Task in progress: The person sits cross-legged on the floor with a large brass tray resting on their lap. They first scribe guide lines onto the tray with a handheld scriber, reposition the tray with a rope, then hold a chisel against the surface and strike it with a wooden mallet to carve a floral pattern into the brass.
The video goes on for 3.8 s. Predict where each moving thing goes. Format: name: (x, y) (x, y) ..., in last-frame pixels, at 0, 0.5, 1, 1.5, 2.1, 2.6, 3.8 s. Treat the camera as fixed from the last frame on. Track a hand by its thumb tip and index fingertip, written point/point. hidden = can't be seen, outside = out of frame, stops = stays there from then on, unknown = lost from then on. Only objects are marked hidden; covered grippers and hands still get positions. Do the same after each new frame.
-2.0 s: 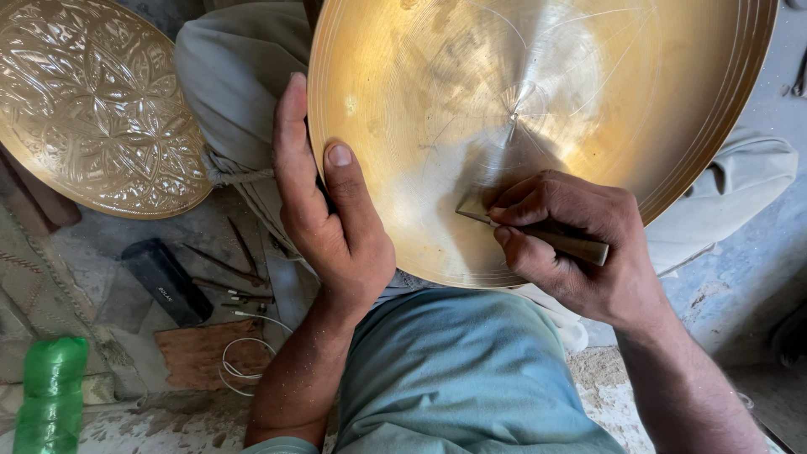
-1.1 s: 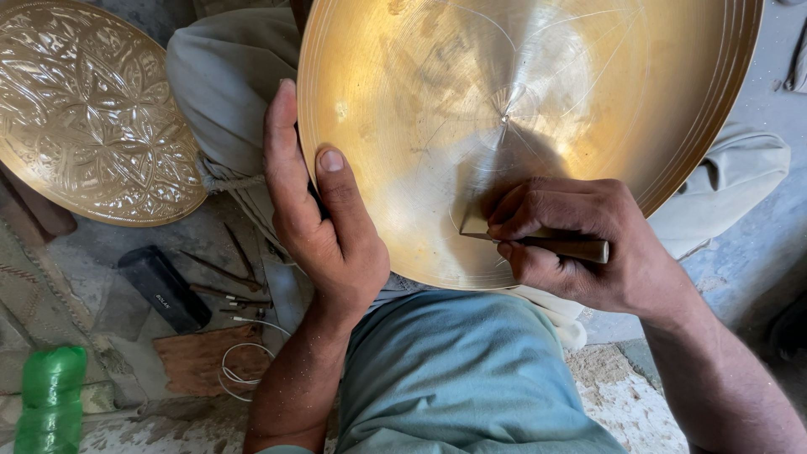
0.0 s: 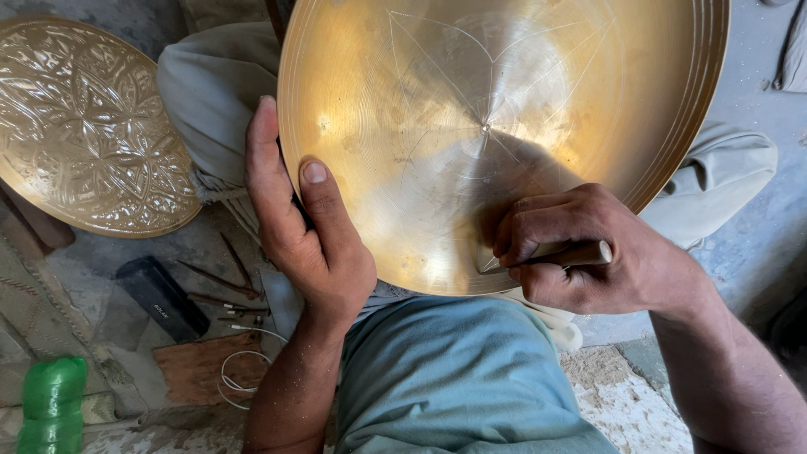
large brass tray: (499, 103) (507, 113) (534, 109) (560, 86) (513, 101) (445, 109) (517, 136)
wooden-handled engraving chisel: (552, 257) outside outside outside outside hidden hidden
white rope: (224, 194) (224, 194) (234, 248) (519, 404) (515, 233) (494, 237) (392, 258)
left hand: (311, 171)/(268, 121) (305, 224)/(309, 161) (386, 313)/(378, 297) outside (444, 338)/(447, 337) (403, 325)/(443, 321) (431, 351)/(392, 330)
right hand: (527, 271)/(521, 269) outside outside outside (757, 300)/(774, 268) (643, 254)/(671, 264) outside

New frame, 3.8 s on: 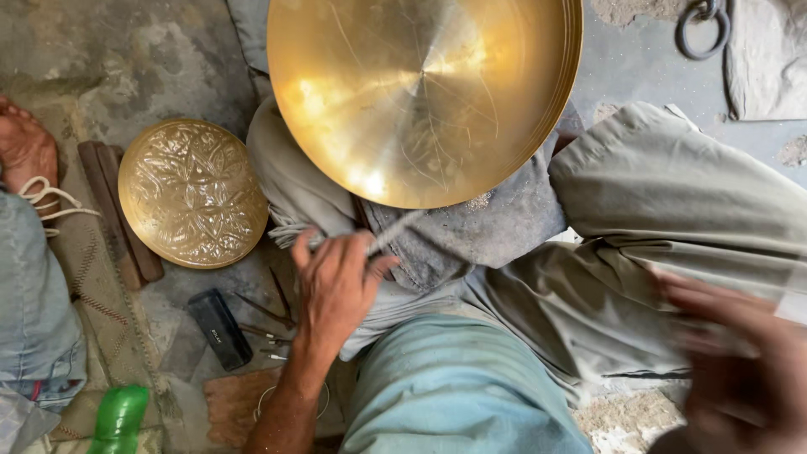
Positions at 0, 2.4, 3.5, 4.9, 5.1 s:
wooden-handled engraving chisel: hidden (628, 154) (429, 320) (341, 236) (322, 212)
white rope: (391, 232) (453, 197) stops
right hand: (639, 315)/(678, 263) (559, 170)/(631, 103) (662, 390)/(684, 381) (787, 358)/outside (805, 264)/outside

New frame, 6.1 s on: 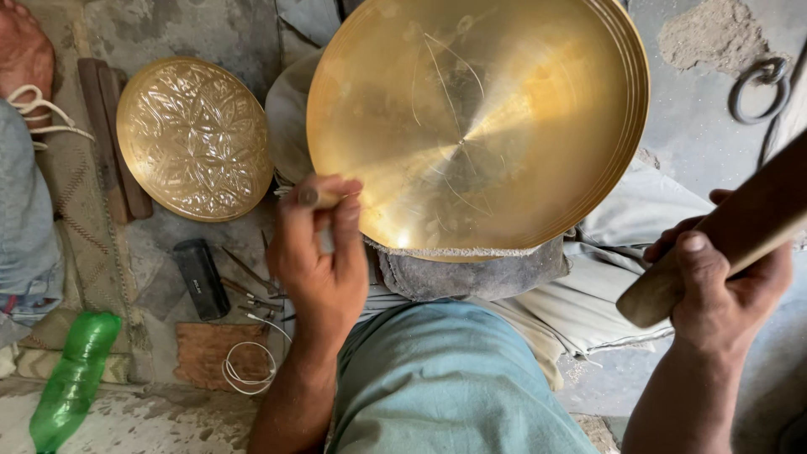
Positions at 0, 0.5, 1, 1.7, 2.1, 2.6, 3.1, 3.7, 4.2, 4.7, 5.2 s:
wooden-handled engraving chisel: (324, 198) (423, 140) (442, 140) (429, 137) (427, 145) (418, 154) (423, 169) (421, 176) (431, 191) hidden hidden
wooden mallet stick: (731, 231) (734, 120) (648, 65) (547, 62) (533, 77) (489, 75) (489, 116) (466, 97) (497, 138) (500, 155) (467, 172)
left hand: (353, 193)/(334, 182) (447, 158)/(422, 117) (448, 156)/(443, 134) (443, 146)/(429, 143) (443, 152)/(427, 149) (438, 163)/(427, 162) (441, 172)/(432, 171) (446, 179)/(435, 178) (455, 188)/(440, 191) (461, 194)/(442, 195) (467, 198)/(452, 197)
right hand: (686, 232)/(714, 207) (697, 195)/(724, 156) (691, 81)/outside (632, 73)/(580, 28) (597, 69)/(566, 12) (576, 99)/(547, 54) (537, 101)/(496, 41) (570, 111)/(523, 62) (564, 142)/(525, 81) (574, 154)/(541, 86) (551, 158)/(511, 93)

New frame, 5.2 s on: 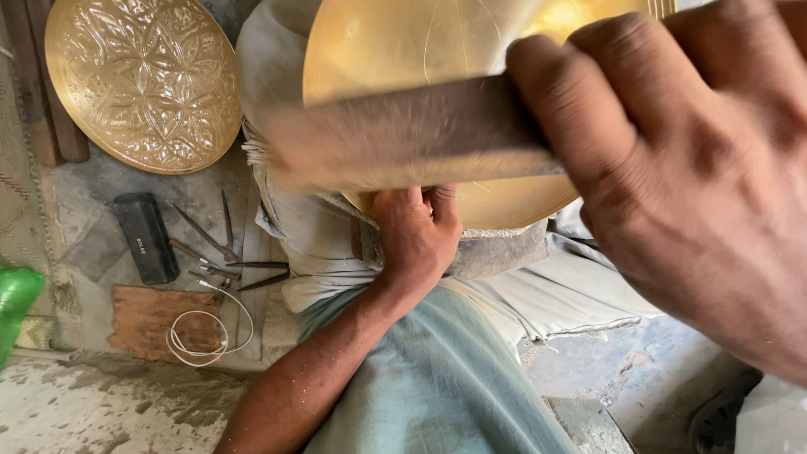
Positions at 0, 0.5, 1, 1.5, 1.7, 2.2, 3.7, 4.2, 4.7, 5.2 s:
wooden-handled engraving chisel: hidden hidden hidden hidden hidden hidden (419, 127) (506, 117) (506, 124) (503, 140)
wooden mallet stick: (479, 130) (527, 145) (490, 160) (503, 147) (505, 158) (529, 159) (673, 203) (667, 212) (622, 162) (615, 179)
left hand: (457, 169)/(441, 167) (454, 182)/(442, 179) (462, 189)/(446, 209) (464, 190)/(457, 198) (463, 198)/(456, 192) (461, 196)/(453, 183) (438, 164)/(429, 120) (505, 152)/(521, 95) (503, 157)/(513, 104) (504, 167)/(514, 123)
right hand: (570, 123)/(544, 42) (594, 147)/(573, 67) (576, 145)/(552, 73) (610, 157)/(604, 93) (599, 158)/(561, 76) (629, 172)/(612, 110) (603, 211)/(656, 206) (634, 256)/(712, 223) (659, 210)/(692, 158) (639, 229)/(685, 178)

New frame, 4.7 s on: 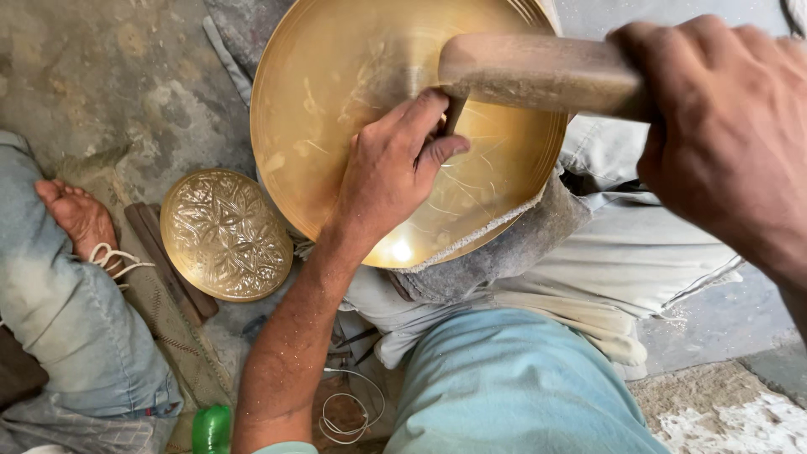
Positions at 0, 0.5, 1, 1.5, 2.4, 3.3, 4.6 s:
wooden-handled engraving chisel: (453, 113) (460, 127) (468, 142) (471, 141) (470, 157) (464, 170) (454, 184)
wooden mallet stick: (580, 78) (588, 96) (595, 117) (598, 122) (597, 147) (602, 156) (555, 201)
left hand: (468, 141)/(449, 94) (476, 148)/(460, 108) (474, 164)/(472, 126) (470, 165)/(472, 132) (456, 175)/(478, 139) (454, 189)/(466, 156) (448, 206)/(460, 174)
right hand: (654, 97)/(643, 30) (651, 125)/(654, 52) (638, 150)/(655, 87) (632, 170)/(657, 101) (633, 187)/(638, 129) (608, 198)/(635, 149) (604, 237)/(590, 184)

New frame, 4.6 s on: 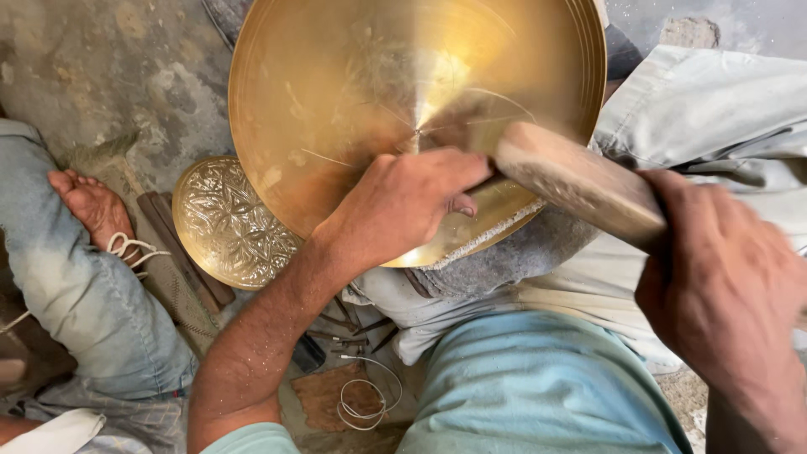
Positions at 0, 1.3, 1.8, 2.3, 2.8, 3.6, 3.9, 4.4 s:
large brass tray: (416, 107) (416, 107) (433, 117) (446, 109) (453, 79) (454, 71) stops
wooden-handled engraving chisel: (479, 177) (316, 310) (355, 281) (338, 258) (306, 211) (286, 236) (301, 249) (412, 150)
wooden mallet stick: (603, 195) (779, 284) outside outside outside outside outside outside
left hand: (471, 202)/(486, 164) (334, 306)/(312, 294) (375, 276)/(351, 261) (357, 253)/(331, 238) (328, 206)/(304, 189) (307, 220)/(272, 215) (331, 231)/(291, 236) (451, 157)/(410, 127)
right hand: (664, 239)/(651, 175) (805, 187)/(788, 191) outside outside outside outside outside outside

